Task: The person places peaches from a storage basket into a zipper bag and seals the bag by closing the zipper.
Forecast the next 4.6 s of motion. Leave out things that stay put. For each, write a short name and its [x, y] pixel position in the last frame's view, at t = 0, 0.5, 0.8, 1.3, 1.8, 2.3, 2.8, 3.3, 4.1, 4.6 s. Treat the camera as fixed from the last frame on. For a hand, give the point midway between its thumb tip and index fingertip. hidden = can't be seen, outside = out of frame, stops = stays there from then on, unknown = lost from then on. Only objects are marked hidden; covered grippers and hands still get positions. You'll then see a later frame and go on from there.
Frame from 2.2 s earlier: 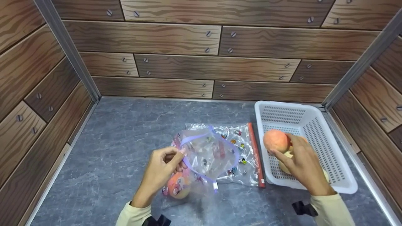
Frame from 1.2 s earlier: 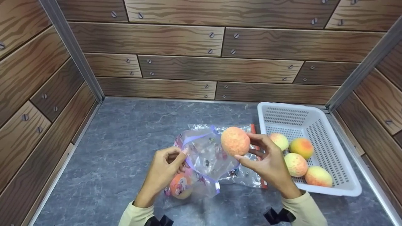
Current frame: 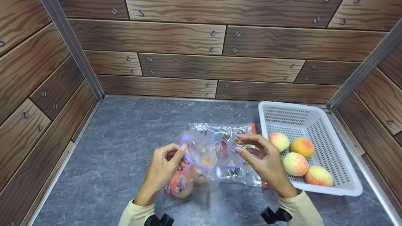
pale yellow peach with red blush: [296, 164] [296, 164] [296, 164] [296, 164] [294, 163] [291, 165] [290, 166] [291, 153] [258, 139] [237, 147]
right hand: [244, 147] [278, 136] [297, 138] [300, 153] [297, 162] [290, 167] [291, 165] [294, 154] [269, 143] [249, 153]

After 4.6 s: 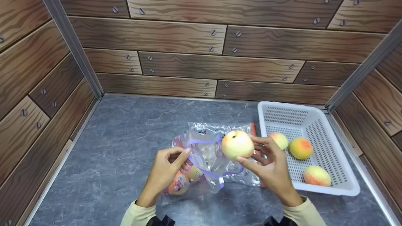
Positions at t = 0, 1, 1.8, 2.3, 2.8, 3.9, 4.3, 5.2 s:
pale yellow peach with red blush: [237, 146] [226, 153] [213, 166] stops
pink and yellow-green peach: [279, 141] [279, 141] [279, 141] [279, 141] [279, 141] [278, 147] [281, 153] [284, 133]
right hand: [249, 153] [235, 158] [261, 143] [293, 117] [280, 122] [278, 147] [280, 153] [286, 133]

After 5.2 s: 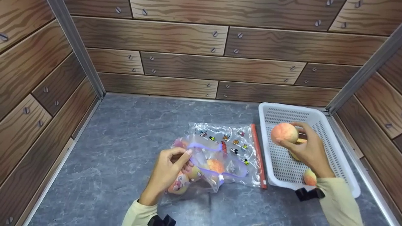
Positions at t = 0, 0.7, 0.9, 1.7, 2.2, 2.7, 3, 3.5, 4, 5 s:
pink and yellow-green peach: [285, 134] [251, 143] [241, 150] [230, 159] [228, 160] [227, 160] [226, 159] [229, 168] stops
right hand: [287, 135] [257, 147] [247, 154] [238, 162] [236, 163] [235, 163] [235, 161] [243, 158] [254, 164] [233, 150]

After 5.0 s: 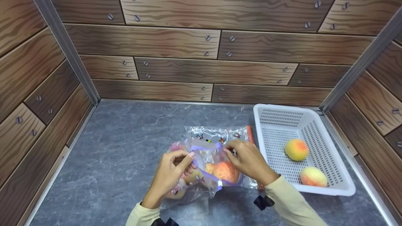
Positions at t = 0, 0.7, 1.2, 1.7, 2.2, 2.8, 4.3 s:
clear printed zipper bag with purple seal: [200, 171] [194, 168] [195, 168] [195, 169] [196, 169] [187, 168] [186, 166]
pale yellow peach with red blush: [209, 169] [194, 171] [200, 172] hidden hidden hidden hidden
pink and yellow-green peach: [226, 172] [208, 175] [217, 170] [217, 169] [217, 169] [206, 146] [218, 182]
left hand: [201, 160] [188, 157] [190, 152] [190, 153] [189, 152] [178, 139] [147, 152]
right hand: [230, 153] [223, 139] [222, 144] [221, 172] [209, 186] [211, 162] [216, 128]

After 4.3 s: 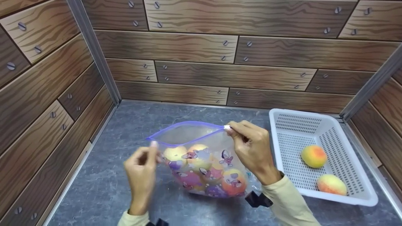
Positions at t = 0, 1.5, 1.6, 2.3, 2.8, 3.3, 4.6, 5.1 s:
clear printed zipper bag with purple seal: [202, 164] [209, 165] [209, 166] [211, 167] [212, 168] [215, 175] [202, 161] [200, 160]
left hand: [166, 150] [170, 142] [170, 142] [173, 144] [176, 142] [249, 145] [260, 149] [253, 149]
right hand: [232, 130] [261, 141] [261, 142] [264, 145] stops

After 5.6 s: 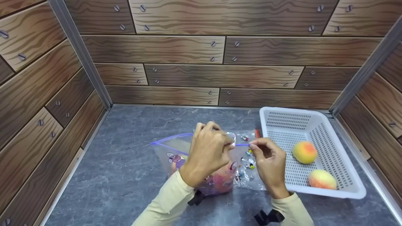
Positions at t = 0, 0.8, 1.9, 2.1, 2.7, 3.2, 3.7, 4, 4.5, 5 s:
clear printed zipper bag with purple seal: [210, 176] [210, 172] [205, 170] [204, 170] [203, 169] stops
left hand: [238, 147] [229, 147] [211, 145] [206, 144] [193, 144] [184, 145] [175, 145] [167, 146] stops
right hand: [254, 146] [254, 146] [256, 144] [257, 144] [257, 144] [257, 144] [258, 144] [257, 143] [259, 144] [236, 121]

